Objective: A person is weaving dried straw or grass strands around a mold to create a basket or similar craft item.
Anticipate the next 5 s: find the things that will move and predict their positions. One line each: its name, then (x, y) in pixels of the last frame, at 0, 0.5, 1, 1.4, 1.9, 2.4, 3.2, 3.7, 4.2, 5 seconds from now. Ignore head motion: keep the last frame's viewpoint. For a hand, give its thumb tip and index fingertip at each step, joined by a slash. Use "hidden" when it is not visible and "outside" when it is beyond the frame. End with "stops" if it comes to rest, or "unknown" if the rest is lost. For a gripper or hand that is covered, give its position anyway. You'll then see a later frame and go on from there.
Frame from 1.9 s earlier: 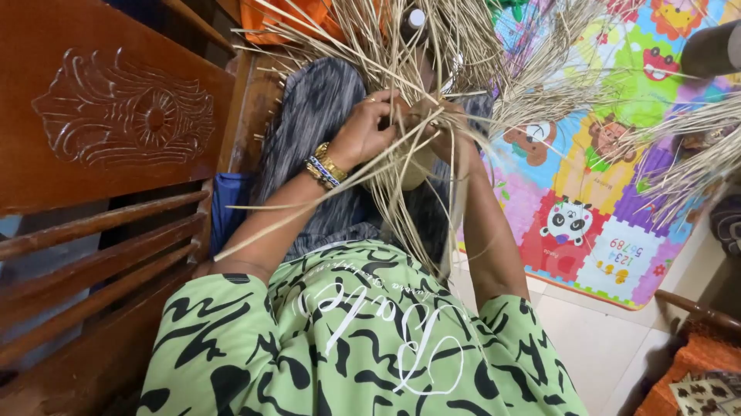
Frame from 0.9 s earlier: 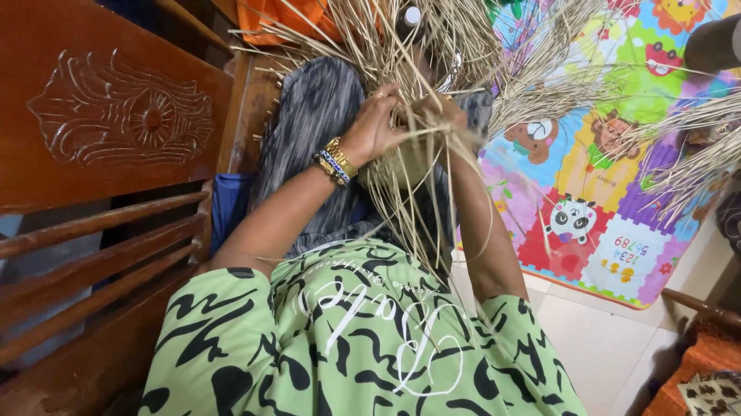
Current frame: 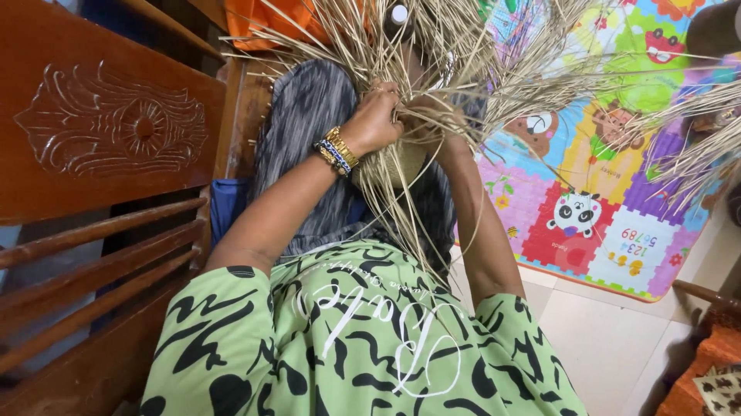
left hand: (401, 125)/(401, 118) (403, 127)/(403, 121) (405, 124)/(399, 119) (405, 121)/(396, 112) (410, 119)/(403, 112) (398, 68)/(377, 59) (437, 203)/(429, 135) (424, 213)/(430, 171) (421, 214)/(416, 181) (420, 107)/(411, 119)
right hand: (433, 105)/(428, 106) (409, 117)/(409, 111) (412, 114)/(415, 111) (414, 120)/(418, 115) (389, 159)/(403, 126) (447, 271)/(440, 262) (478, 154)/(477, 153) (415, 125)/(421, 124) (421, 124)/(422, 124) (422, 98)/(423, 104)

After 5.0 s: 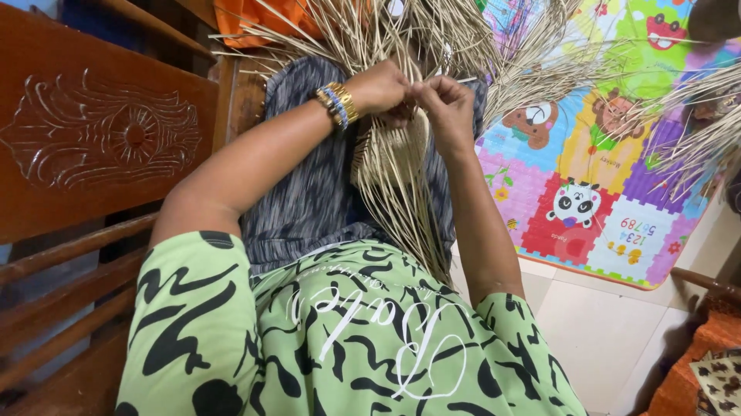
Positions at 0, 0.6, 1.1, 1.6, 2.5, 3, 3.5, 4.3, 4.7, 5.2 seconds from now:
partly woven straw basket on mold: (393, 147) (389, 147) (384, 148) (384, 149) (382, 150) (383, 148) (385, 144) (379, 154) (389, 129) (380, 120)
left hand: (412, 99)/(404, 112) (364, 120)/(361, 126) (366, 127)/(368, 124) (364, 124)/(364, 127) (362, 125)/(361, 126) (360, 124)/(362, 131) (360, 124)/(366, 118) (353, 123)/(364, 123) (316, 84)/(314, 83) (220, 47)/(215, 40)
right hand: (414, 90)/(416, 97) (418, 114)/(408, 112) (390, 101)/(380, 100) (377, 115)/(378, 113) (377, 110)/(378, 107) (355, 75)/(370, 93) outside (363, 125)/(361, 123) (332, 141)/(347, 127) (324, 132)/(345, 120)

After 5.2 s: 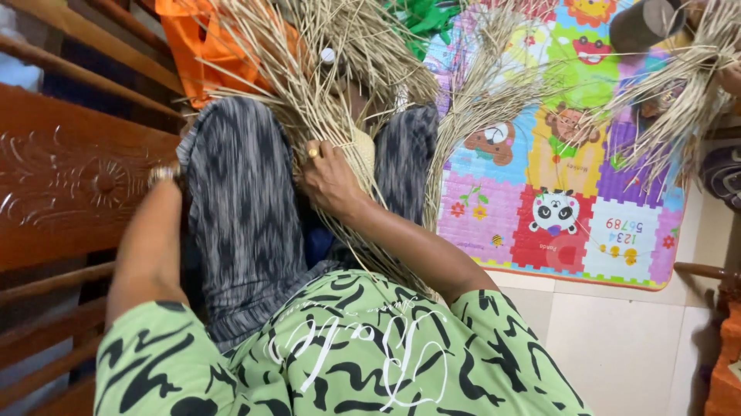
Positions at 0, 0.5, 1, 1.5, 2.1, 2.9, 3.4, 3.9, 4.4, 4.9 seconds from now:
partly woven straw basket on mold: (347, 159) (347, 159) (352, 171) (354, 179) (353, 187) (354, 186) (353, 181) (352, 181) (354, 181) (348, 184)
left hand: (204, 122)/(200, 116) (227, 211)/(225, 215) (317, 143)/(314, 147) (331, 157)/(326, 153) (335, 156)/(330, 153) (339, 155)/(332, 153) (345, 157)/(328, 153) (351, 161)/(334, 143) (355, 159)/(335, 148) (354, 157)/(337, 129)
right hand: (299, 177)/(317, 164) (300, 176)/(313, 166) (328, 178)/(320, 146) (365, 208)/(371, 138) (348, 167)/(336, 162) (334, 125)/(335, 140) (346, 130)/(346, 133) (349, 136)/(352, 133) (363, 135)/(363, 132) (358, 160)/(361, 153)

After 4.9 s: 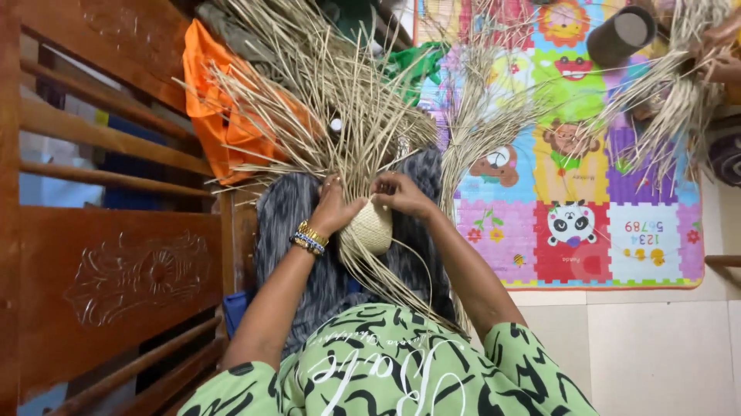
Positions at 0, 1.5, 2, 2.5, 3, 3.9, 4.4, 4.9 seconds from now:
left hand: (367, 201)/(348, 177) (349, 206)/(347, 201) (349, 202)/(348, 198) (351, 204)/(351, 201) (348, 206)/(349, 200) (356, 213)/(353, 198) (345, 209)/(353, 196) (349, 209)/(350, 205)
right hand: (372, 203)/(374, 196) (352, 212)/(345, 187) (358, 213)/(355, 206) (345, 199)/(360, 180) (346, 200)/(353, 184) (352, 217)/(350, 208) (359, 184)/(358, 178) (350, 200)/(352, 189)

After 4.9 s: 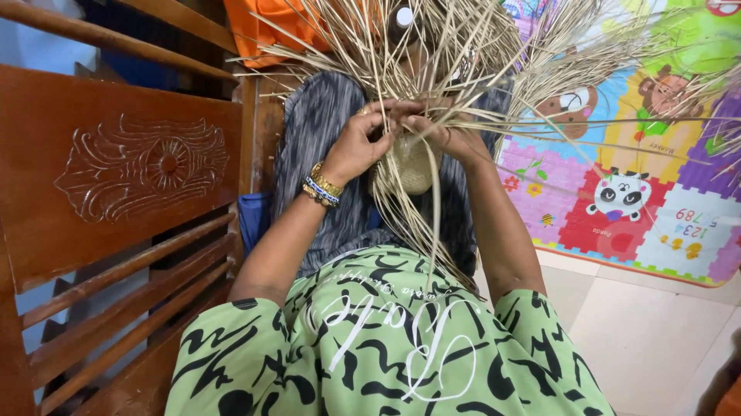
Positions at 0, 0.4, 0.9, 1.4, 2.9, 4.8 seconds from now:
right hand: (397, 127)/(401, 112) (412, 115)/(396, 94) (416, 112)/(408, 103) (402, 137)/(397, 127) (409, 131)/(403, 124) (447, 100)/(438, 103)

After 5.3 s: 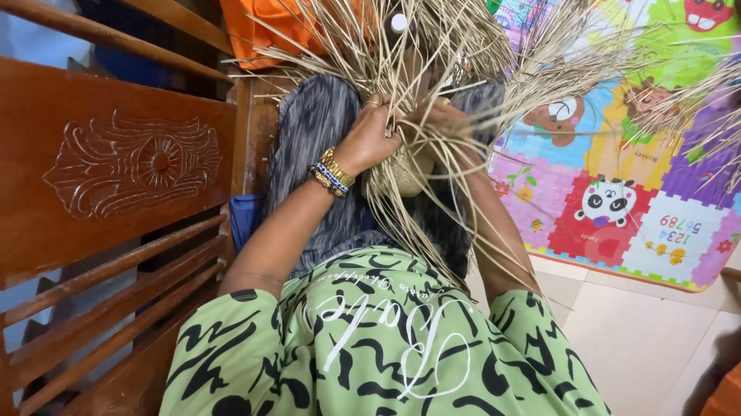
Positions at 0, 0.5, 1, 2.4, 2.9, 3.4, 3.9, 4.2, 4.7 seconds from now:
partly woven straw basket on mold: (399, 164) (397, 165) (397, 166) (399, 166) (395, 172) (405, 162) (406, 155) (410, 154) (407, 142)
left hand: (396, 137)/(400, 128) (400, 137)/(405, 131) (410, 133)/(407, 128) (408, 130)/(386, 85) (408, 116)/(404, 116) (381, 51)/(381, 58) (379, 17)/outside (425, 132)/(422, 138) (421, 125)/(410, 120)
right hand: (412, 128)/(414, 122) (414, 131)/(413, 121) (438, 108)/(428, 111) (433, 115)/(430, 119) (403, 166)/(413, 148) (461, 239)/(458, 230) (562, 238)/(553, 236) (538, 136)/(527, 134) (407, 164)/(401, 169)

